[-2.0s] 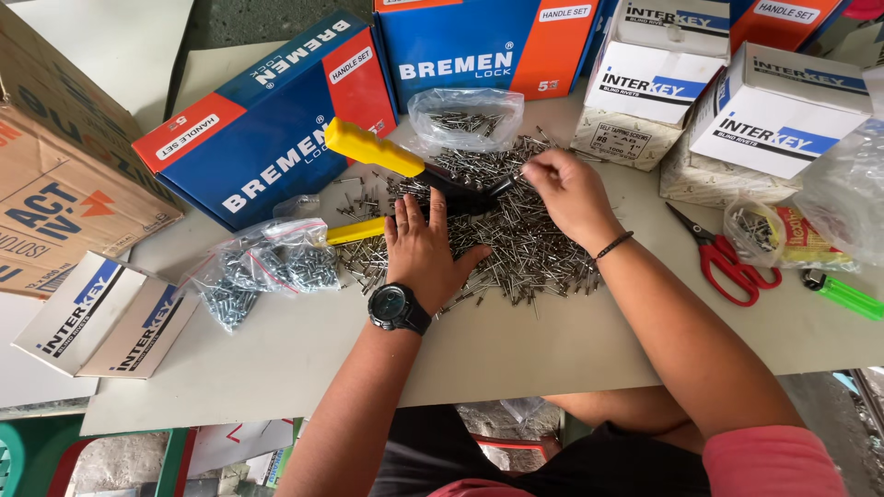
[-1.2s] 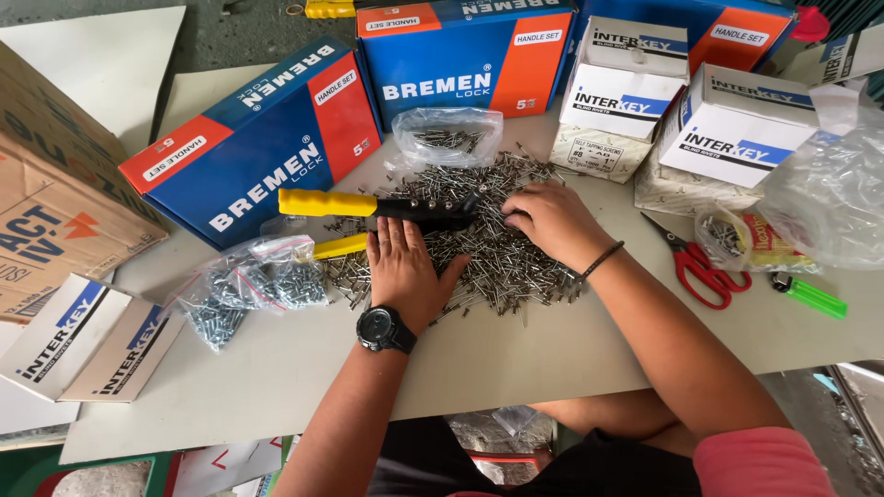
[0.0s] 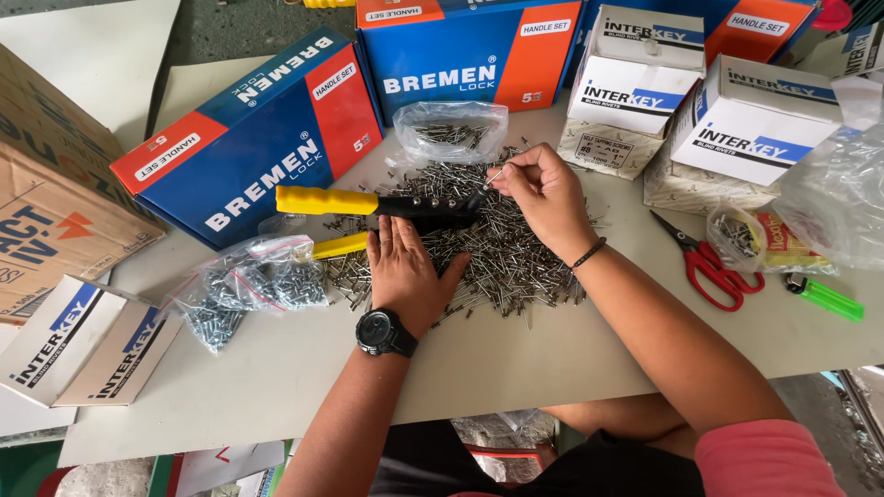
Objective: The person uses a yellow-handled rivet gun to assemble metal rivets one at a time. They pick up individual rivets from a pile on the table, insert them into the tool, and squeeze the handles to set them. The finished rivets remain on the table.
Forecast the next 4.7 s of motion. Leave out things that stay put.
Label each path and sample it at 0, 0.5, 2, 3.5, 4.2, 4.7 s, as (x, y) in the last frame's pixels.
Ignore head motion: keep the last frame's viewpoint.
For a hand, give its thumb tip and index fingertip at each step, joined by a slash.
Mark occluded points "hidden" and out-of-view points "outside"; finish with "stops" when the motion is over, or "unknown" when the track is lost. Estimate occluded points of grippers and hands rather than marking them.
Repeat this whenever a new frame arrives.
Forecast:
yellow-handled rivet gun: (392, 208) (391, 209) (409, 200) (388, 211) (388, 210) (412, 201)
metal blind rivet: (493, 178) (493, 182) (518, 176) hidden hidden hidden
metal blind rivet: hidden hidden hidden (502, 173) (489, 182) (514, 190)
right hand: (507, 171)/(508, 167) (520, 188)/(497, 172) (543, 161)/(533, 165) (505, 173)/(513, 160) (530, 195)/(495, 169) (545, 198)/(518, 172)

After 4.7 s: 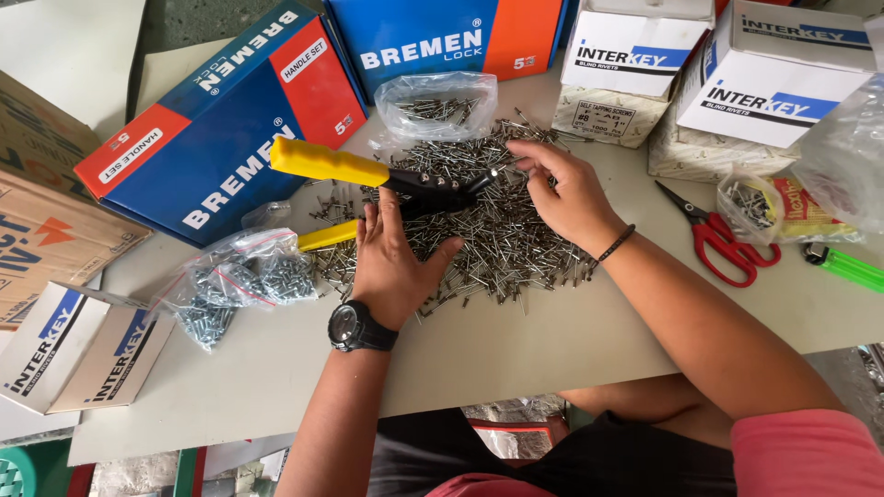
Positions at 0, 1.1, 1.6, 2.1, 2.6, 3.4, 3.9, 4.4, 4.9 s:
yellow-handled rivet gun: (395, 186) (379, 193) (377, 192) (377, 193) (377, 193) (379, 193) (377, 193) (394, 186) (378, 195)
metal blind rivet: (504, 167) (561, 26) hidden hidden hidden hidden hidden hidden hidden
metal blind rivet: hidden hidden hidden (523, 125) (490, 155) (483, 162) (481, 163) (496, 167) (484, 161)
left hand: (465, 243)/(380, 181) (441, 230)/(370, 196) (439, 230)/(364, 196) (443, 230)/(363, 193) (443, 232)/(363, 195) (436, 232)/(372, 198) (440, 233)/(363, 196) (447, 238)/(378, 185) (437, 231)/(361, 197)
right hand: (538, 174)/(506, 147) (574, 37)/(582, 33) (489, 197)/(492, 192) (534, 139)/(524, 116) (507, 147)/(491, 143) (584, 125)/(619, 63) (513, 181)/(504, 114) (525, 182)/(485, 143) (522, 163)/(497, 136)

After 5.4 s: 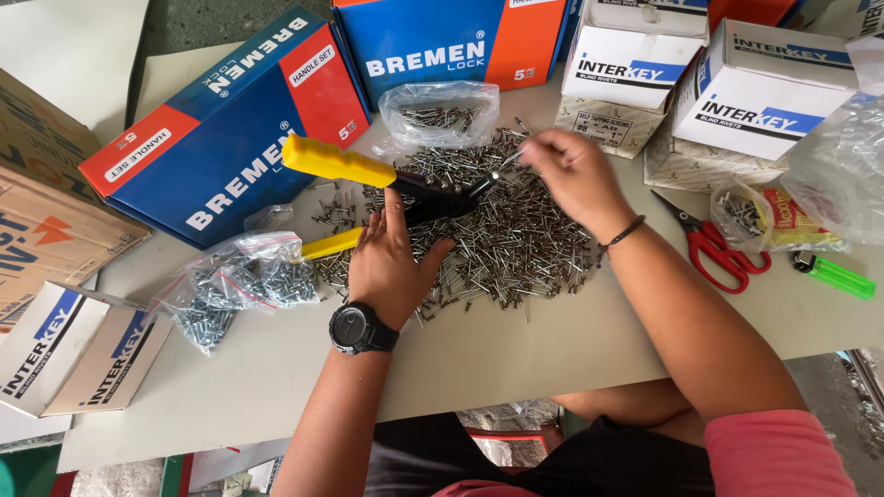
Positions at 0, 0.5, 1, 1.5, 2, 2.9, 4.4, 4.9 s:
yellow-handled rivet gun: (401, 189) (384, 198) (384, 199) (385, 199) (383, 199) (383, 199) (397, 190) (379, 198)
metal blind rivet: hidden hidden (490, 174) (505, 148) (493, 163) (490, 166) (528, 127) hidden
left hand: (454, 246)/(385, 188) (446, 235)/(370, 197) (442, 236)/(371, 202) (444, 236)/(370, 199) (444, 236)/(371, 199) (445, 237)/(371, 202) (465, 253)/(382, 192) (443, 239)/(370, 202)
right hand: (529, 147)/(520, 147) (481, 141)/(496, 107) (496, 178)/(488, 179) (517, 155)/(504, 144) (508, 154)/(496, 150) (512, 187)/(485, 136) (542, 119)/(542, 114) (499, 180)/(501, 155)

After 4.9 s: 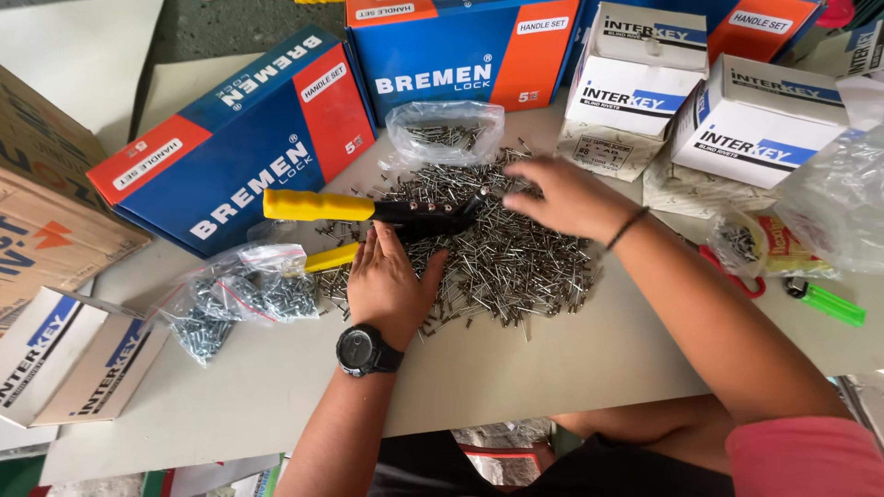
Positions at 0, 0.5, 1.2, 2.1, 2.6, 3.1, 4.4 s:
metal blind rivet: hidden hidden (510, 164) (488, 188) (498, 187) (491, 189) hidden
left hand: (448, 256)/(376, 217) (444, 255)/(384, 216) (446, 251)/(384, 214) (437, 250)/(367, 210) (430, 256)/(369, 202) stops
right hand: (505, 200)/(507, 175) (520, 229)/(518, 222) (528, 162)/(514, 153) (530, 186)/(537, 132) (519, 207)/(495, 164) (533, 197)/(512, 161) (512, 245)/(515, 218)

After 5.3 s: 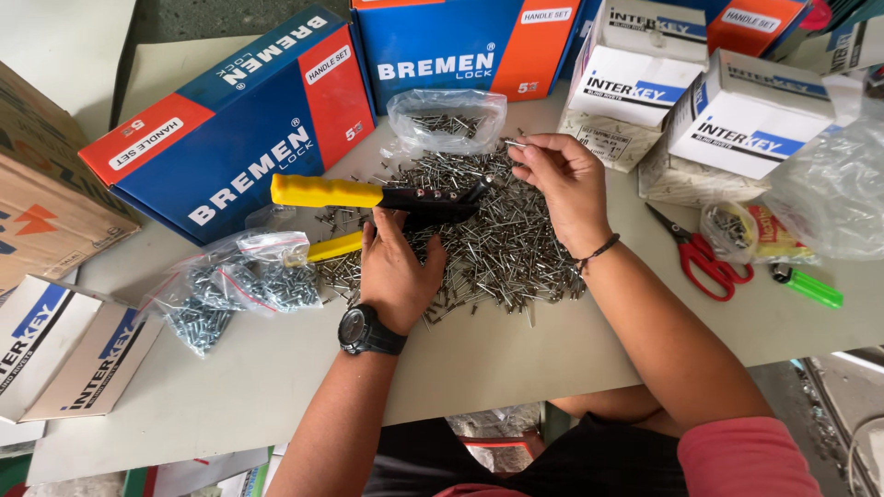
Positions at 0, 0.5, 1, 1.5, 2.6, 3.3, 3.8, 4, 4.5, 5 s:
yellow-handled rivet gun: (392, 200) (393, 203) (391, 202) (409, 195) (402, 198) (392, 201) stops
metal blind rivet: (515, 145) (497, 171) (497, 174) (510, 177) (628, 99) hidden hidden hidden hidden hidden
metal blind rivet: hidden hidden hidden hidden hidden hidden (509, 166) (496, 172) stops
left hand: (433, 243)/(390, 206) (431, 243)/(382, 200) (426, 245)/(384, 198) (434, 254)/(387, 182) (420, 253)/(385, 190) (416, 245)/(384, 205) (419, 243)/(385, 197) (418, 243)/(385, 199) (423, 244)/(383, 193) (425, 246)/(371, 191)
right hand: (526, 150)/(527, 140) (506, 160)/(516, 150) (530, 162)/(506, 166) (550, 157)/(518, 161) (640, 107)/(638, 96) (501, 224)/(501, 218) (524, 159)/(525, 149) (511, 164)/(511, 156) (532, 182)/(503, 164) (543, 178)/(522, 150)

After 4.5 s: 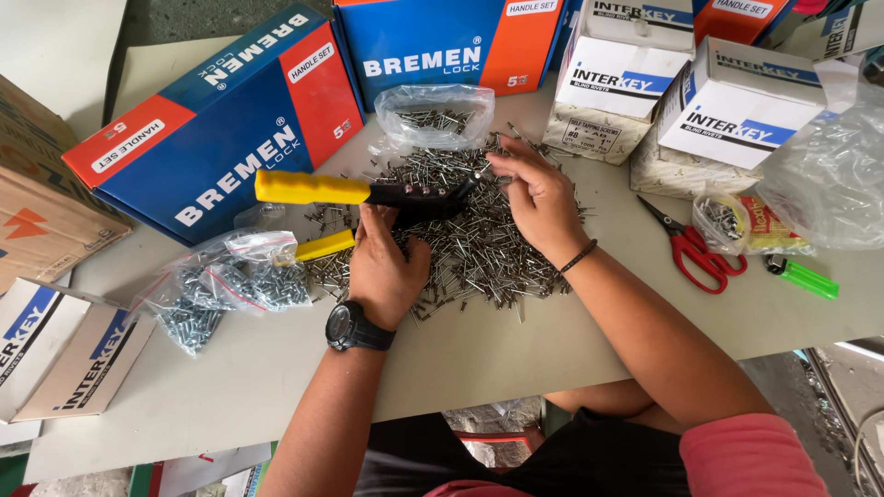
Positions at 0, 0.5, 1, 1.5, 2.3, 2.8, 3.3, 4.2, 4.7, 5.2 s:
metal blind rivet: (485, 168) (481, 172) (488, 175) (514, 70) hidden hidden hidden hidden hidden hidden
metal blind rivet: hidden hidden hidden hidden (488, 184) (482, 168) (482, 168) (486, 175) (571, 96) hidden
left hand: (412, 242)/(370, 191) (415, 243)/(358, 190) (420, 246)/(369, 185) (411, 239)/(378, 202) (411, 240)/(372, 196) (412, 240)/(368, 196) (412, 242)/(368, 195) (419, 237)/(387, 210) (424, 244)/(375, 193) (416, 240)/(372, 199)
right hand: (520, 178)/(490, 159) (531, 173)/(509, 145) (494, 177)/(485, 170) (529, 76)/(531, 67) (501, 185)/(487, 180) (494, 163)/(495, 154) (516, 183)/(485, 154) (495, 179)/(482, 168) (578, 104)/(589, 93) (496, 195)/(497, 171)

